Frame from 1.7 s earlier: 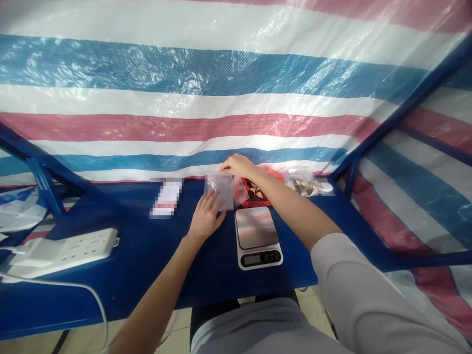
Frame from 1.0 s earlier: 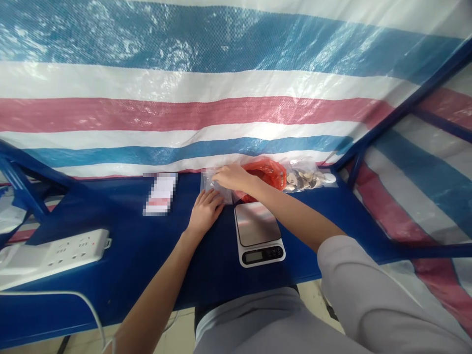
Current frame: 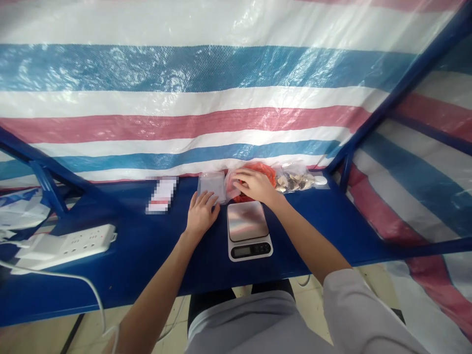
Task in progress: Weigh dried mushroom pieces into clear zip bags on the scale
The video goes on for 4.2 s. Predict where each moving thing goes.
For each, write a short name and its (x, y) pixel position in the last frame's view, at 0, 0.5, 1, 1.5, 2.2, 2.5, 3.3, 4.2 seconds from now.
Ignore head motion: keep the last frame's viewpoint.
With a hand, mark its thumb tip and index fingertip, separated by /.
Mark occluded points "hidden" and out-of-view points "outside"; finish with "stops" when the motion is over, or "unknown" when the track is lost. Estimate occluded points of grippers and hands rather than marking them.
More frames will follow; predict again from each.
clear zip bag for mushroom pieces: (288, 180) (288, 180) (288, 180) (288, 180) (288, 179) (285, 181) (286, 178) (243, 186)
left hand: (217, 203)/(219, 199) (218, 198)/(216, 187) (222, 199)/(219, 191) (223, 201)/(221, 193) (223, 200)/(220, 193) (222, 201)/(220, 193) (224, 198)/(226, 192) (239, 183)/(229, 179)
right hand: (235, 182)/(230, 180) (283, 188)/(278, 184) (278, 190)/(273, 184) (279, 189)/(276, 180) (279, 185)/(275, 182) (286, 182)/(284, 178) (299, 175)/(299, 174) (255, 195)/(255, 189)

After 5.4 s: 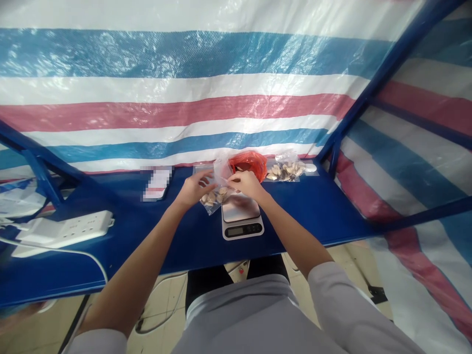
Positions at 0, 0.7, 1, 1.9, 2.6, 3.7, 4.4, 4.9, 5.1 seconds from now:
clear zip bag for mushroom pieces: (215, 195) (216, 194) (216, 193) (216, 194) (218, 193) (217, 192) (222, 183) (227, 173) (228, 168)
left hand: (218, 185)/(215, 173) (224, 177)/(221, 184) (225, 180)/(222, 183) (226, 181)/(223, 185) (226, 183)/(223, 188) (223, 179)/(221, 186) (218, 186)/(219, 173) (223, 183)/(222, 177) (223, 178)/(220, 173)

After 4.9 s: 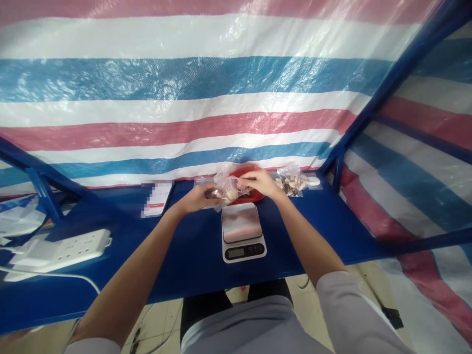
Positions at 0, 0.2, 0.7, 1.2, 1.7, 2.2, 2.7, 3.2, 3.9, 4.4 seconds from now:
clear zip bag for mushroom pieces: (228, 191) (229, 185) (235, 176) (241, 173) (242, 174) (242, 173) (242, 174) (242, 170) stops
left hand: (224, 202)/(223, 194) (224, 196)/(222, 190) (230, 179)/(227, 175) (235, 169)/(233, 169) (242, 165)/(240, 164) (245, 160)/(243, 163) (245, 160)/(243, 161) (236, 161)/(233, 167) (236, 160)/(236, 165) (240, 160)/(238, 164)
right hand: (239, 181)/(238, 185) (246, 174)/(243, 175) (249, 168)/(246, 173) (255, 167)/(253, 170) (253, 174)/(251, 175) stops

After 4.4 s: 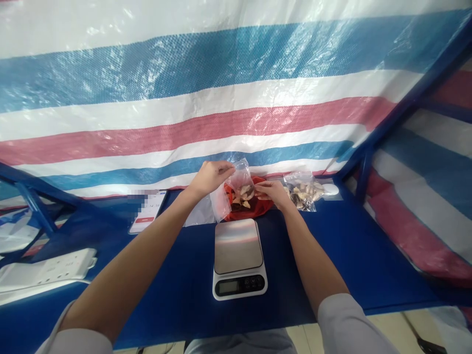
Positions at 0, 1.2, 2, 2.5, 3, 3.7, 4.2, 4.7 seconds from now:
left hand: (235, 170)/(234, 173) (232, 170)/(233, 174) (230, 172)/(228, 177) (229, 167)/(229, 173) (228, 171)/(228, 176) stops

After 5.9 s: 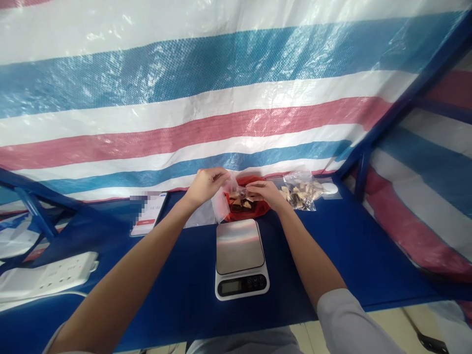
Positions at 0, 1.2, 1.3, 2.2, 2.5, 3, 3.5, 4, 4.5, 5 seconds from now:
clear zip bag for mushroom pieces: (233, 185) (236, 186) (236, 186) (232, 180) (232, 180) (227, 202) (224, 211) (218, 219) (200, 215) (200, 207)
left hand: (230, 175)/(227, 183) (226, 176)/(223, 181) (227, 174)/(223, 180) (218, 166)/(219, 171) (213, 170)/(216, 176) (211, 198)/(211, 193) (201, 213)/(206, 212) (204, 230)/(202, 225) (189, 234)/(190, 223) (207, 232)/(212, 226)
right hand: (246, 189)/(246, 188) (246, 191)/(246, 189) (245, 191)/(244, 189) (249, 181)/(248, 182) (254, 182)/(253, 184) (244, 192)/(245, 192) (238, 197)/(241, 196) (230, 206)/(232, 203) (196, 194)/(192, 198) (196, 190)/(195, 192)

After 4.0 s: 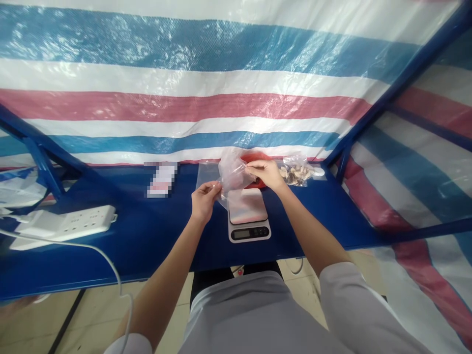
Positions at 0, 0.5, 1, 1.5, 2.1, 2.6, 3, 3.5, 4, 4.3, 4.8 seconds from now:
clear zip bag for mushroom pieces: (233, 179) (215, 177) stops
left hand: (223, 184)/(217, 185) (206, 191)/(207, 182) (217, 194)/(221, 191) (217, 196)/(220, 191) (215, 195)/(218, 189) (220, 196)/(223, 190) (218, 188)/(218, 180) stops
right hand: (245, 168)/(244, 168) (213, 159)/(208, 162) (208, 159)/(206, 162) unknown

